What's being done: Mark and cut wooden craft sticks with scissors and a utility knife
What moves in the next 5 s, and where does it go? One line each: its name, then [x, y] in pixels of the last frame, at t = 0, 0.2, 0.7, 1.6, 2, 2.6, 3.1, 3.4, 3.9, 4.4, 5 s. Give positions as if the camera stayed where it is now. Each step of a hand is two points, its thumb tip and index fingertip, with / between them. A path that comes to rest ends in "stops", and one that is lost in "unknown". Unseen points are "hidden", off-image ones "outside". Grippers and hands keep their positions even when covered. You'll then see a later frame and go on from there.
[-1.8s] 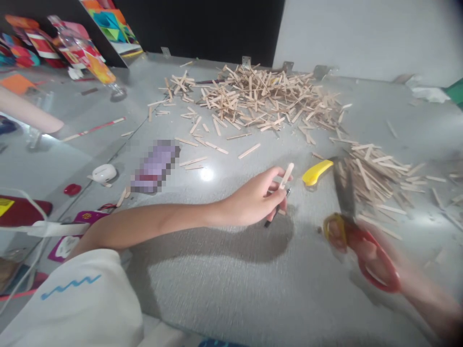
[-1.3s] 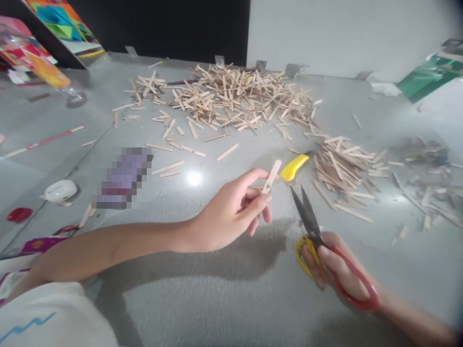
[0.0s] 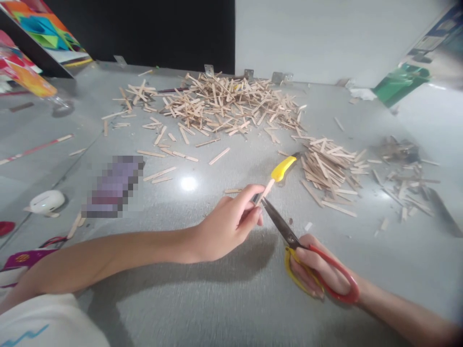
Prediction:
scissors with red and yellow handles: [295, 245] [295, 241] [278, 229] [291, 239] [289, 241] [286, 240] [283, 236] [282, 234] [281, 216] [277, 212] [283, 208]
wooden craft stick: [265, 192] [264, 189] [251, 183] [251, 183] [255, 185] [253, 187] [253, 187] [252, 186] [264, 154] stops
black pen: [256, 201] [254, 199] [243, 211] [244, 193] [246, 193] [249, 196] [250, 198] [252, 198] [254, 220] stops
left hand: [262, 211]/[268, 200] [264, 208]/[268, 197] [252, 195]/[256, 185] [249, 200]/[254, 187] [251, 201]/[261, 189] [252, 205]/[260, 192] [252, 204]/[259, 192] [252, 204]/[258, 191] [265, 171]/[270, 163] [259, 178]/[265, 167] [261, 174]/[267, 162]
right hand: [292, 248]/[314, 287] [290, 241]/[313, 284] [273, 226]/[288, 265] [283, 242]/[307, 282] [286, 244]/[295, 275] [279, 240]/[303, 280] [275, 235]/[302, 278] [274, 234]/[300, 274] [271, 216]/[283, 243] [270, 215]/[280, 240] [283, 207]/[282, 237]

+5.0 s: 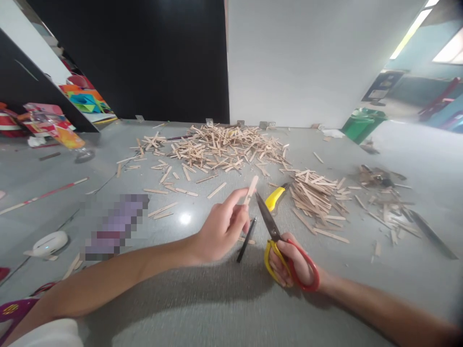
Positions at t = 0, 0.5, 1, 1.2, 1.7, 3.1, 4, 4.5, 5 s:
scissors with red and yellow handles: [277, 238] [291, 254] [289, 269] [288, 268] [286, 267] [285, 262] [285, 263] [286, 262] [283, 258]
wooden craft stick: [250, 191] [240, 197] [246, 197] stops
left hand: [251, 206]/[257, 195] [240, 194]/[250, 204] [245, 214]/[255, 211] [246, 215]/[254, 209] [244, 220]/[251, 209] [245, 213]/[250, 205] [244, 218]/[250, 208] [246, 219]/[253, 210] [243, 215]/[250, 208]
right hand: [276, 237]/[280, 270] [289, 264]/[296, 285] [288, 277]/[296, 296] [285, 274]/[298, 304] [274, 272]/[307, 323] [274, 268]/[307, 318] [277, 265]/[315, 322] [277, 264]/[315, 325] [278, 269]/[305, 312]

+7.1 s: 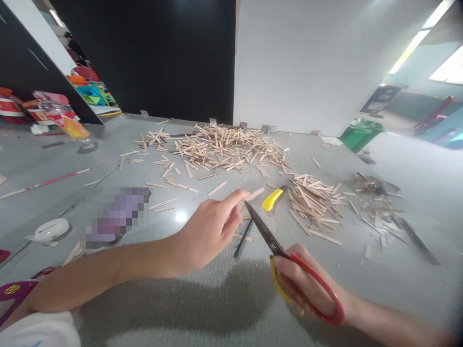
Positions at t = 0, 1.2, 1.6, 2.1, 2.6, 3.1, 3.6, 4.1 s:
scissors with red and yellow handles: [279, 253] [284, 257] [284, 256] [285, 258] [286, 262] [284, 260] stops
left hand: [238, 208]/[250, 203] [249, 205]/[249, 207] [248, 199]/[252, 204] [250, 204]/[253, 200] [249, 212]/[255, 205] [247, 213]/[257, 207] [243, 212]/[255, 210] [242, 210]/[253, 213]
right hand: [269, 256]/[301, 306] [277, 266]/[300, 307] [275, 264]/[303, 306] [277, 266]/[304, 311] [277, 269]/[307, 319] [269, 269]/[310, 311] [269, 267]/[315, 315] [270, 272]/[300, 306]

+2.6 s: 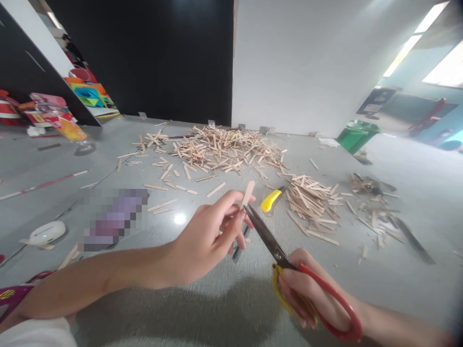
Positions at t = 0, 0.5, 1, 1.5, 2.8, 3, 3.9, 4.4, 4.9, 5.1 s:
scissors with red and yellow handles: [284, 262] [282, 261] [282, 258] [279, 260] [289, 248] [285, 251] [282, 254] [282, 251] [286, 250] [287, 262]
wooden craft stick: [247, 196] [246, 197] [247, 197] [246, 198] [244, 197] [243, 196] [249, 205] [249, 206] [233, 189] [237, 195]
left hand: [247, 213]/[253, 206] [245, 214]/[255, 208] [241, 214]/[253, 211] [240, 211]/[251, 214] [240, 208]/[239, 219] [241, 205]/[235, 223] [241, 209]/[251, 217] [241, 211]/[251, 218] [238, 199]/[235, 204] [243, 209]/[241, 209]
right hand: [275, 270]/[305, 319] [267, 270]/[308, 311] [267, 267]/[313, 316] [268, 273]/[298, 306] [286, 247]/[309, 292] [287, 254]/[298, 299] [275, 262]/[304, 296] [275, 258]/[305, 291] [286, 255]/[301, 298] [282, 269]/[300, 296]

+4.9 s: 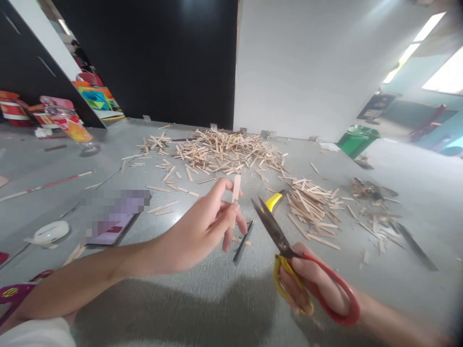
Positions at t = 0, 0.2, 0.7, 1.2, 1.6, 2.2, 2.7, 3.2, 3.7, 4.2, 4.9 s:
scissors with red and yellow handles: [287, 253] [288, 265] [285, 266] [284, 269] [286, 268] [285, 267] [283, 267] [283, 264] [284, 264] [287, 265] [281, 265]
wooden craft stick: [236, 192] [240, 198] [244, 201] stops
left hand: [240, 202]/[237, 207] [246, 212]/[243, 212] [248, 221]/[247, 213] [249, 225]/[245, 218] [249, 224]/[244, 216] [247, 220]/[242, 213] [245, 220]/[242, 214] [249, 224]/[245, 215] [250, 226]/[247, 216] [243, 226]/[249, 212] [244, 222]/[246, 214]
right hand: [287, 258]/[302, 301] [283, 271]/[301, 299] [273, 277]/[301, 309] [272, 276]/[297, 312] [272, 270]/[316, 331] [273, 279]/[292, 300] [272, 278]/[285, 290] [268, 273]/[306, 316] [268, 272]/[309, 318] [273, 274]/[320, 330] [282, 271]/[306, 324]

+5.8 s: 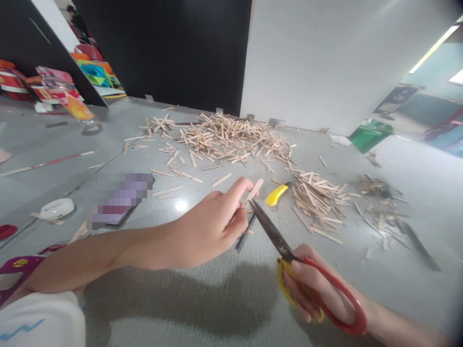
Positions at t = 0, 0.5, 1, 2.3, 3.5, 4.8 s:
scissors with red and yellow handles: [289, 255] [288, 254] [284, 253] [301, 267] [296, 263] [332, 223]
wooden craft stick: [252, 193] [252, 192] [249, 192] [237, 203] [245, 205] [326, 297]
left hand: [246, 216]/[255, 199] [246, 214]/[254, 200] [246, 213]/[251, 201] [252, 203]/[242, 216] [258, 193]/[250, 206] [306, 273]/[314, 294]
right hand: [284, 258]/[312, 312] [278, 256]/[314, 308] [286, 260]/[305, 300] [302, 285]/[311, 301] [280, 281]/[321, 297] [319, 226]/[347, 284]

